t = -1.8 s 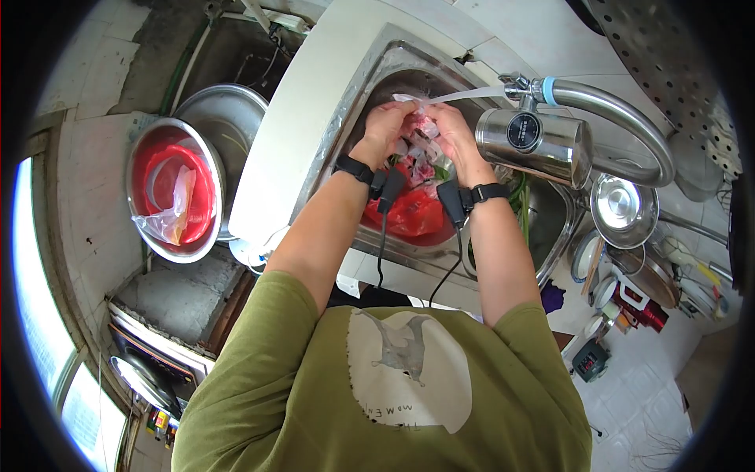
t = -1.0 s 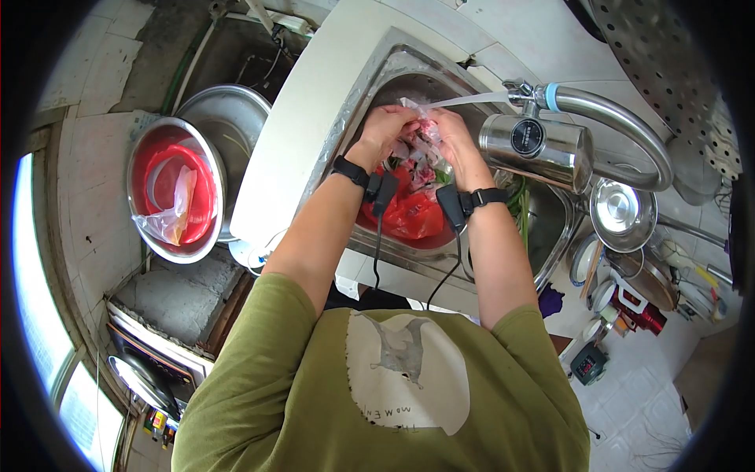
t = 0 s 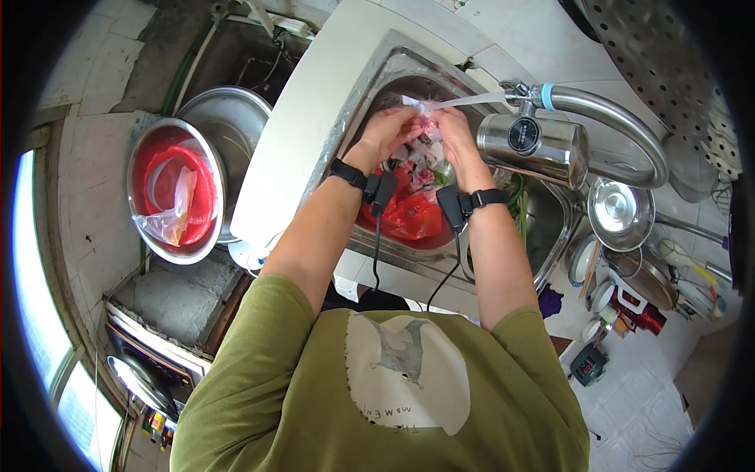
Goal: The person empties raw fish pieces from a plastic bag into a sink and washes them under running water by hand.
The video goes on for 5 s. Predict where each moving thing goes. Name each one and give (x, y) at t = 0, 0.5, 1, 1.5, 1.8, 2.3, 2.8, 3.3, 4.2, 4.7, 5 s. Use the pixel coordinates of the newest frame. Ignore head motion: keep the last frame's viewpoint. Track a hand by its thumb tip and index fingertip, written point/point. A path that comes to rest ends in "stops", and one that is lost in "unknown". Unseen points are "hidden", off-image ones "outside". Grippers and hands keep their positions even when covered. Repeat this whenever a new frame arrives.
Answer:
red plastic bag: (410, 214) (410, 214) (410, 214) (410, 214) (410, 214) (410, 214) (410, 214) (384, 204) (393, 208) (404, 213) (401, 214)
raw fish piece with dark skin: (421, 116) (415, 120) (407, 130) (414, 111) (411, 113) (409, 117) (412, 138) hidden hidden hidden hidden
pink raw fish slice: hidden hidden hidden hidden hidden hidden hidden hidden (393, 131) (420, 120) (408, 108)
left hand: (414, 113)/(416, 114) (407, 113)/(414, 113) (406, 116)/(419, 115) (416, 104)/(432, 104) (412, 108)/(429, 109) (410, 116)/(426, 116) (418, 148)/(416, 140) (380, 164)/(384, 148) (384, 181)/(391, 172) stops
right hand: (430, 112)/(426, 105) (418, 116)/(417, 102) (404, 123)/(404, 111) (413, 132)/(417, 125) (411, 135)/(416, 130) (406, 139)/(410, 133) (421, 141)/(416, 142) (384, 147)/(387, 130) (390, 148)/(399, 132) (421, 117)/(415, 118) (408, 111)/(411, 118)

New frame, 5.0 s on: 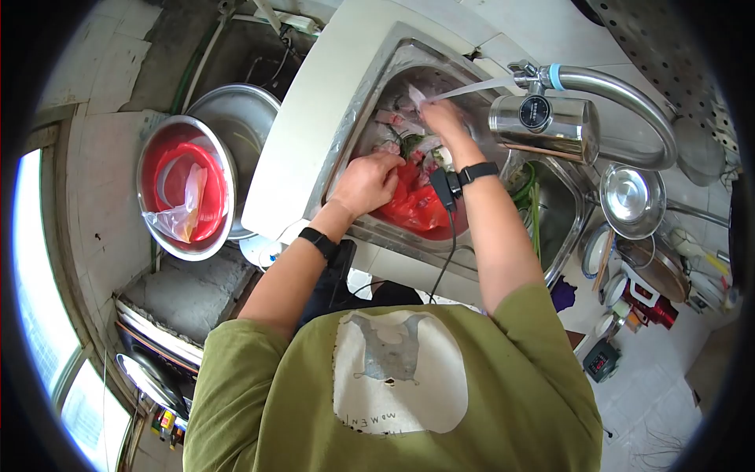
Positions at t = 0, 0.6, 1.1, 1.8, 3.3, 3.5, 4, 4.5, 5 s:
red plastic bag: (414, 203) (419, 201) (406, 206) (404, 187) (425, 199) stops
pale raw fish strip: hidden hidden hidden (394, 154) (427, 102) (429, 102) (430, 106) (431, 103) (437, 102)
left hand: (394, 173)/(401, 164) (395, 175)/(401, 166) (402, 196)/(399, 190) (407, 213)/(409, 209) (425, 105)/(435, 106) (427, 101)/(435, 103) (427, 106)/(433, 112) (427, 107)/(420, 111) (431, 100)/(432, 104)
right hand: (418, 101)/(420, 108) (418, 90)/(415, 86) (391, 147)/(389, 139) (399, 157)/(400, 152) (434, 99)/(431, 100) (435, 100)/(432, 100) (436, 102)/(436, 107) (434, 102)/(439, 105) (442, 104)/(443, 105)

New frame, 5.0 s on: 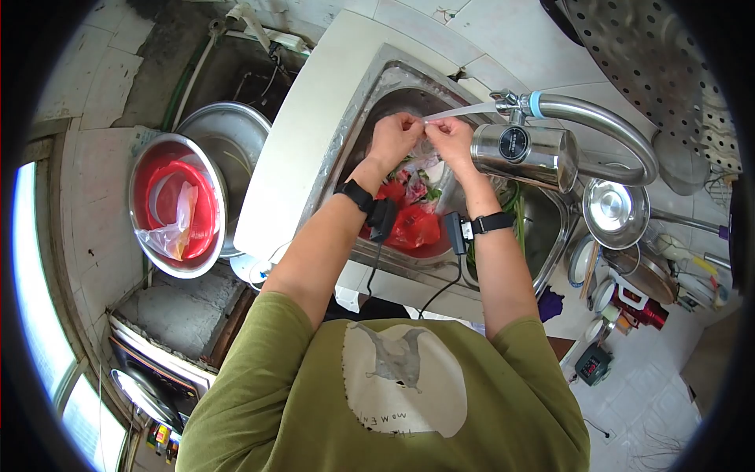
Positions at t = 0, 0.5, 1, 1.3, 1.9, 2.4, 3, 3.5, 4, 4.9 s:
pale raw fish strip: (422, 124) (420, 120) (419, 123) (422, 122) (421, 126) (421, 129) (429, 117) (407, 126) (405, 134) (407, 121)
left hand: (417, 123)/(417, 126) (418, 125)/(420, 125) (420, 129)/(419, 132) (408, 133)/(406, 135) (417, 130)/(417, 134) (415, 128)/(417, 131) (428, 112)/(439, 114) (404, 125)/(412, 130) (405, 143)/(408, 138) (408, 111)/(419, 112)
right hand: (427, 126)/(428, 127) (426, 117)/(422, 116) (426, 119)/(423, 121) (435, 116)/(432, 119) (433, 125)/(429, 125) (426, 130)/(430, 128) (432, 117)/(431, 116) (434, 108)/(431, 120) (413, 111)/(410, 115) (418, 125)/(419, 121)

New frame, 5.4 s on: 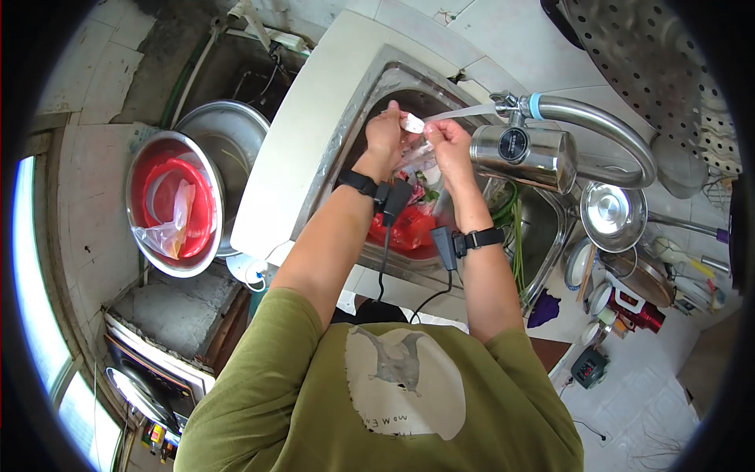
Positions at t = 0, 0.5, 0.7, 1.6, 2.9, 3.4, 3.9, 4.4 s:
pale raw fish strip: (412, 123) (422, 127) (421, 122) (411, 121) (409, 115) (411, 119) (411, 122) (436, 119)
left hand: (399, 102)/(409, 113) (416, 113)/(425, 114) (414, 111)/(424, 109) (411, 123)/(411, 120) (411, 127)/(409, 127) (405, 127)/(403, 127) (416, 123)/(418, 128) (449, 113)/(444, 118)
right hand: (426, 128)/(424, 125) (428, 121)/(430, 113) (430, 118)/(433, 107) (423, 121)/(425, 118) (418, 124)/(417, 122) (417, 125)/(421, 123) (440, 133)/(440, 132) (576, 162)/(565, 153)

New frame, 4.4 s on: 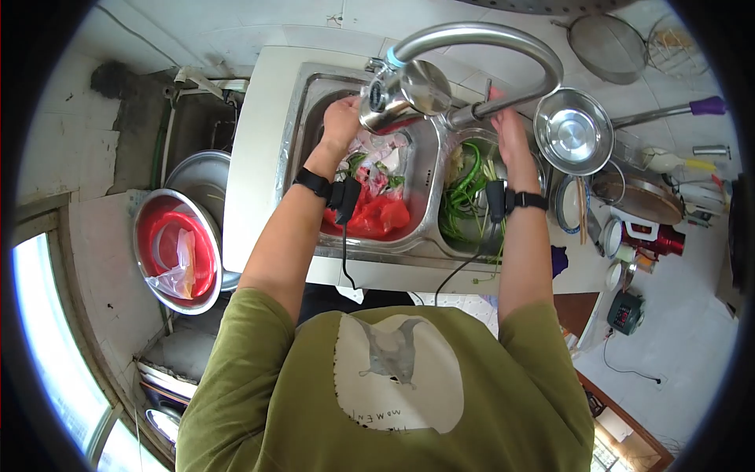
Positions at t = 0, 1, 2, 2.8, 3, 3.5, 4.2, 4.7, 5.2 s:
steel swivel faucet with filter: (434, 35) (469, 155) (470, 149) stops
pale raw fish strip: (357, 109) (357, 180) (369, 173) (370, 171) (366, 169) (367, 167) (379, 164) stops
left hand: (364, 98)/(366, 105) (352, 180)/(368, 191) (368, 180)/(372, 181) (363, 175)/(368, 177) (360, 173)/(367, 174) (359, 174)/(366, 174) (356, 176)/(360, 176) (365, 176)/(363, 176) (347, 168)/(341, 170)
right hand: (512, 98)/(502, 95) (442, 172)/(418, 151) (370, 155)/(373, 161) (373, 156)/(374, 159) (372, 158)/(368, 154) (363, 167)/(365, 156) (388, 156)/(387, 146) (376, 166)/(372, 158) (388, 154)/(388, 149)

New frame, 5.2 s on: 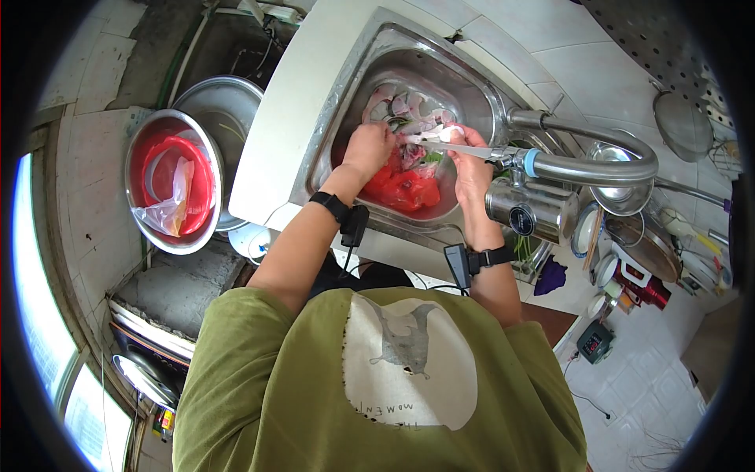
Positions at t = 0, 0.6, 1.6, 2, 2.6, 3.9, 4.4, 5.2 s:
pale raw fish strip: (439, 136) (412, 133) (406, 142) (410, 152) (410, 149) (404, 150) (407, 152) (394, 151)
left hand: (398, 133)/(389, 133) (412, 137)/(421, 135) (410, 133)/(417, 140) (417, 137)/(421, 149) (413, 147)/(418, 150) (405, 151)/(407, 155) (401, 154)/(411, 156) (397, 134)/(402, 126)
right hand: (453, 133)/(452, 127) (429, 134)/(431, 138) (415, 139)/(413, 141) (420, 143)/(424, 152) (439, 130)/(434, 141) (418, 145)/(422, 140) (424, 147)/(425, 139) (405, 147)/(399, 137)

